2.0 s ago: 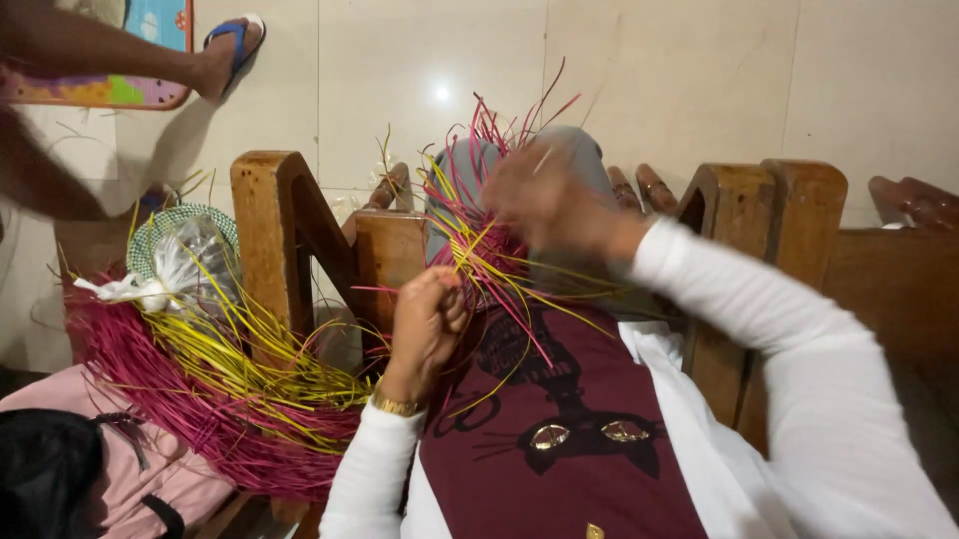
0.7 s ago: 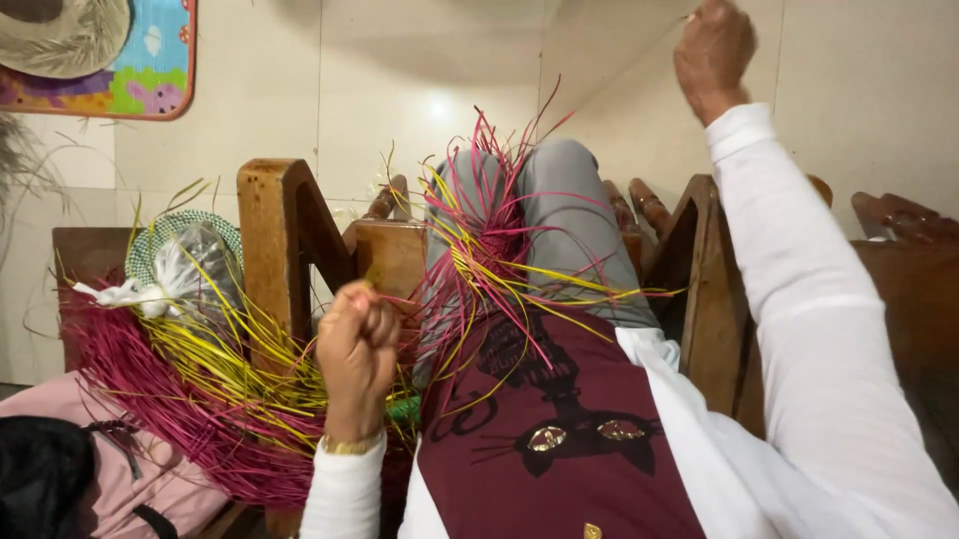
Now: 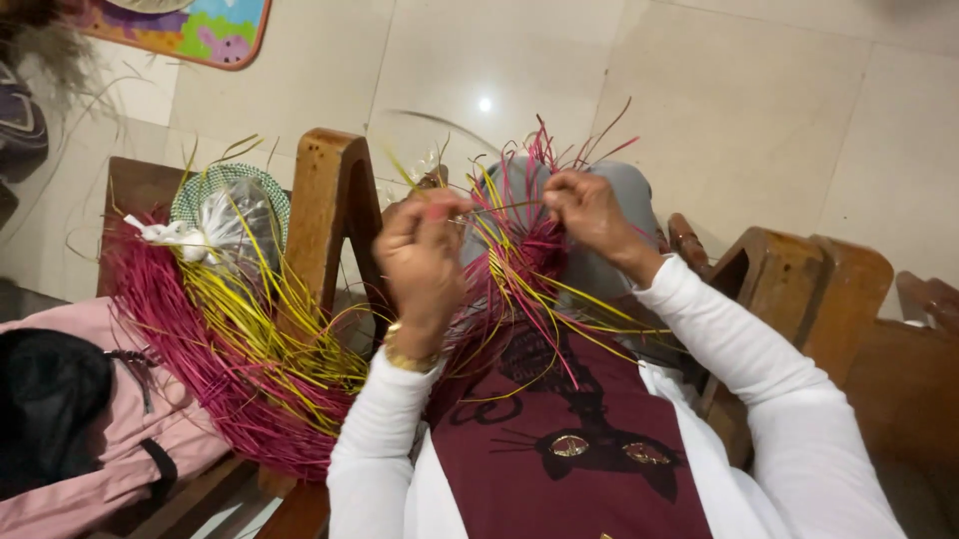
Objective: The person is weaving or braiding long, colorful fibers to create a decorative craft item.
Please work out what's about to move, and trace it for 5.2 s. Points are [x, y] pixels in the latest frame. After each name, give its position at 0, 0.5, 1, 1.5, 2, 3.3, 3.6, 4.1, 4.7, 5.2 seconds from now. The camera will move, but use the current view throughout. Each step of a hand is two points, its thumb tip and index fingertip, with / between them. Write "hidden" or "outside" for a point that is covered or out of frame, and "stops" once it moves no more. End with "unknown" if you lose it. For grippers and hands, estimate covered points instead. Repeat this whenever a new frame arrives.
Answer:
pink and yellow woven piece: [512, 258] [512, 258] [506, 261] [511, 265] [511, 263] [512, 268] [507, 278] [511, 267] [513, 265] [522, 264]
yellow fiber strand: [502, 207] [444, 213] [514, 228] [505, 246] [535, 247] hidden hidden hidden hidden hidden
left hand: [449, 200]/[467, 210] [419, 228]/[432, 226] [494, 248]/[495, 245] [498, 247]/[498, 250] [496, 251]/[503, 251] [492, 248]/[494, 258] [493, 255]/[495, 255] [490, 241]/[485, 255] [490, 241]/[482, 255] [505, 240]/[488, 257]
right hand: [542, 194]/[538, 195] [640, 131]/[639, 121] [502, 261]/[500, 258] [509, 260]/[508, 263] [515, 228]/[507, 225] [503, 248]/[504, 248] [494, 261]/[484, 256] [523, 268]/[520, 270] [519, 255]/[519, 250] [611, 191]/[616, 176]

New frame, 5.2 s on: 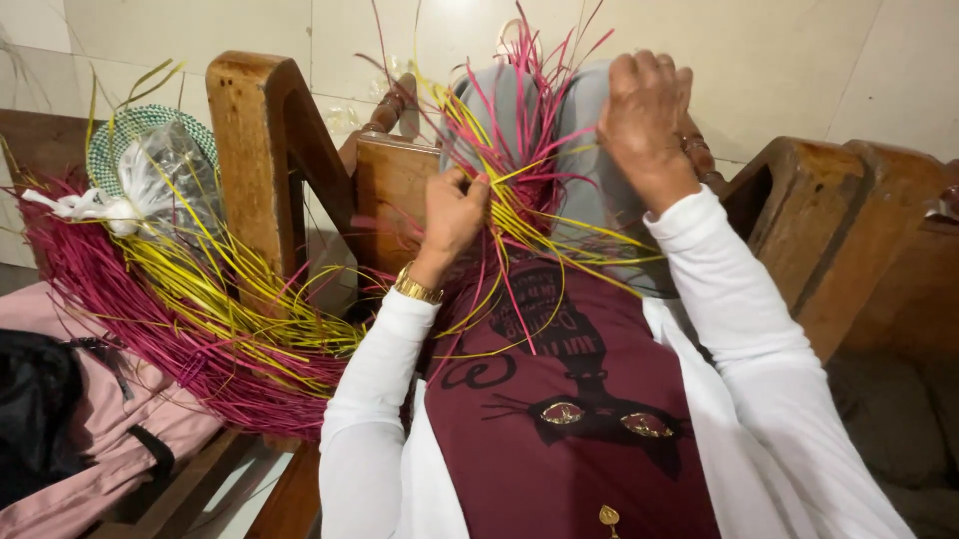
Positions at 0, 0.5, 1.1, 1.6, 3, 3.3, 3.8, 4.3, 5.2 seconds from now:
left hand: [486, 176]/[468, 199] [464, 169]/[464, 185] [468, 179]/[469, 174] [472, 187]/[481, 185] [483, 187]/[486, 183] [482, 187]/[484, 197] [482, 197]/[489, 196] [480, 191]/[485, 193] [477, 192]/[478, 197]
right hand: [609, 106]/[616, 87] [503, 188]/[496, 182] [499, 193]/[503, 191] [496, 198]/[504, 201] [492, 209]/[485, 208] [495, 207]/[488, 207] [484, 169]/[469, 171] [497, 204]/[495, 192] [493, 226]/[491, 214]

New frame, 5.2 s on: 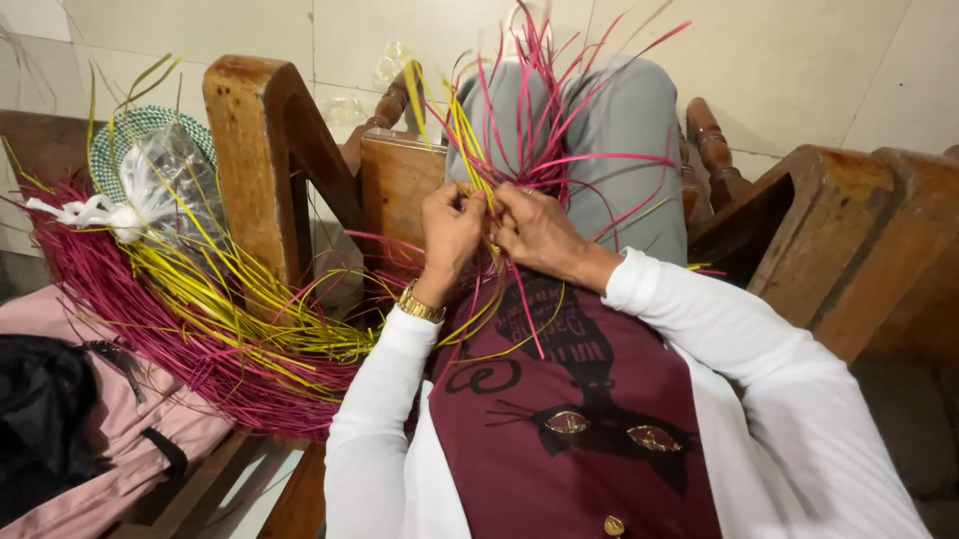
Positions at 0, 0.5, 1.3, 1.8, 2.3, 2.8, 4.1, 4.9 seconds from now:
pink and yellow woven piece: [496, 216] [496, 208] [511, 195] [508, 193] [506, 197] [510, 195] [511, 194] [502, 197]
left hand: [479, 192]/[481, 197] [485, 180]/[481, 181] [399, 250]/[384, 221] [119, 367]/[109, 356] [223, 338]/[234, 322] [244, 327]/[252, 331] [209, 334]/[207, 324] [369, 354]/[346, 291]
right hand: [497, 229]/[494, 217] [498, 246]/[504, 246] [504, 252]/[506, 242] [493, 263]/[504, 259] [492, 267]/[505, 263] [495, 266]/[499, 258] [497, 267]/[501, 259] [495, 253]/[488, 245]

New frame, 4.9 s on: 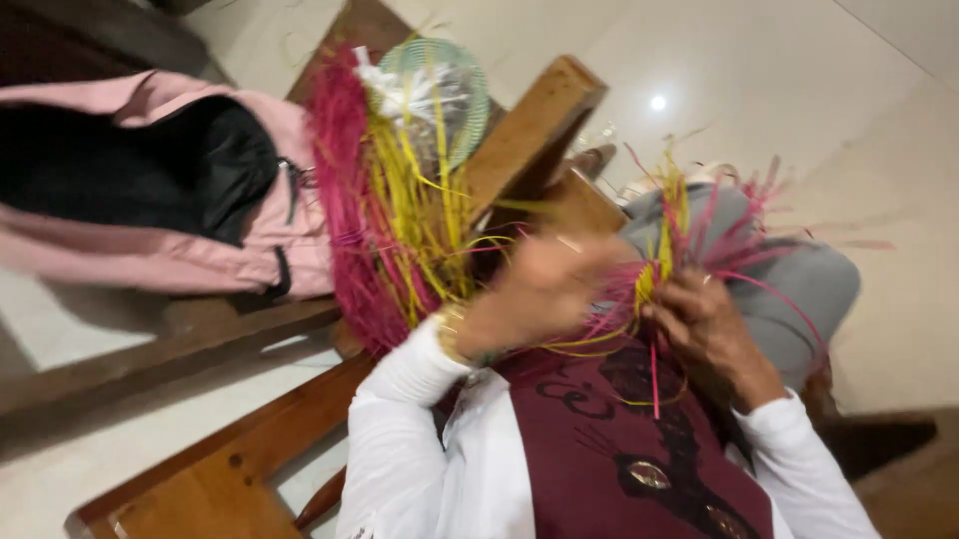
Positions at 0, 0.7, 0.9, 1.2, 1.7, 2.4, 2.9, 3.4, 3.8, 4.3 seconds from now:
yellow fiber strand: [517, 207] [576, 253] [581, 252] [597, 247] [733, 285] [497, 233] [376, 211] [277, 192] [302, 205] [321, 268]
left hand: [596, 298]/[622, 243] [660, 324]/[675, 315] [659, 328]/[676, 325] [689, 380]/[709, 389] [626, 316]/[630, 320] [623, 302]/[632, 280] [364, 257]/[372, 234] [289, 248]/[282, 239] [329, 225]/[327, 219] [420, 187]/[439, 174]
right hand: [649, 310]/[649, 300] [672, 322]/[657, 298] [670, 324]/[655, 306] [674, 323]/[656, 318] [841, 250]/[835, 254] [713, 290]/[699, 287] [798, 253]/[808, 232] [752, 279]/[759, 262] [754, 282]/[761, 267] [752, 286]/[755, 273]

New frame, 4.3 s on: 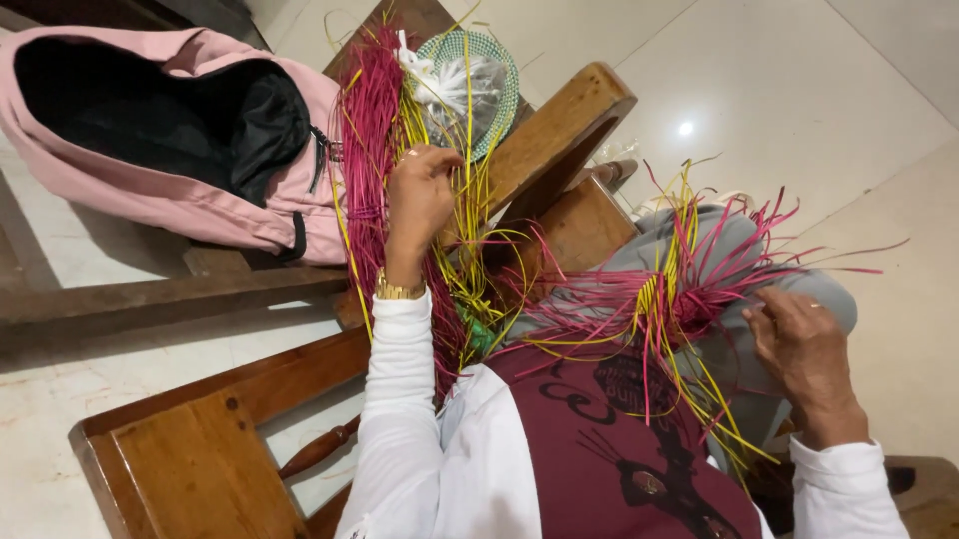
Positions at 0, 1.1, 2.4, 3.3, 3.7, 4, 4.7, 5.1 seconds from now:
yellow fiber strand: hidden hidden hidden hidden hidden hidden [397, 196] [270, 63]
left hand: [442, 167]/[461, 158] [381, 156]/[387, 150] [400, 221]/[412, 199] [387, 206]/[399, 192] [398, 207]/[408, 199] [410, 196]/[409, 201] [395, 184]/[394, 180] [301, 80]/[305, 80]

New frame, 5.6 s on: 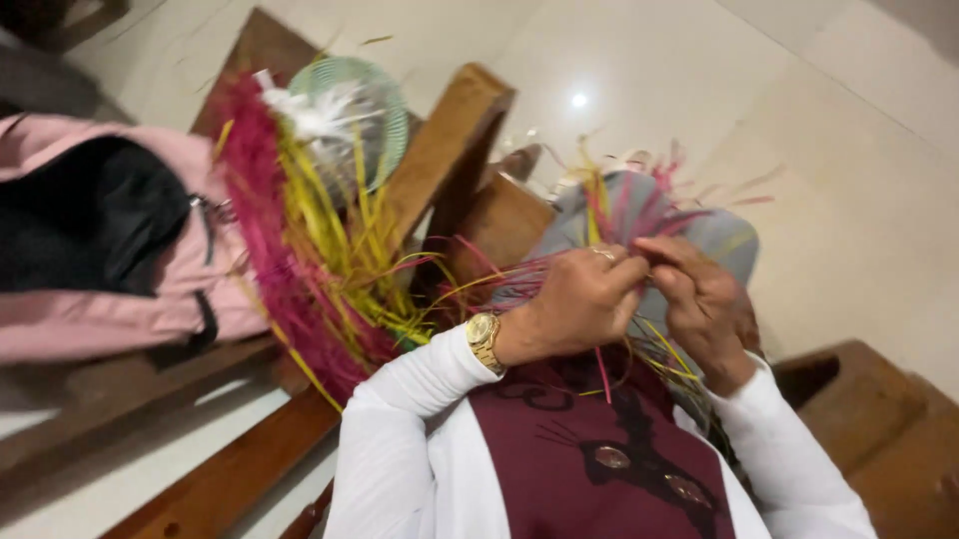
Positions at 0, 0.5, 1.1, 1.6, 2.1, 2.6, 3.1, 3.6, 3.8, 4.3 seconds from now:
yellow fiber strand: [644, 255] [641, 226] [694, 241] [628, 256] [608, 232] [593, 274] [607, 250] [567, 141] [602, 181] [639, 209]
left hand: [633, 283]/[643, 275] [554, 213]/[560, 212] [573, 267]/[579, 268] [572, 313]/[583, 317] [553, 278]/[548, 283] [579, 282]/[584, 282] [508, 296]/[521, 296] [618, 215]/[619, 214] [622, 221]/[622, 219] [554, 186]/[554, 210]
right hand: [661, 264]/[645, 237] [723, 209]/[712, 240] [606, 269]/[593, 257] [704, 208]/[701, 214] [869, 171]/[854, 193] [623, 273]/[607, 260] [850, 188]/[850, 191] [662, 218]/[658, 219] [636, 248]/[632, 245] [702, 217]/[698, 214]

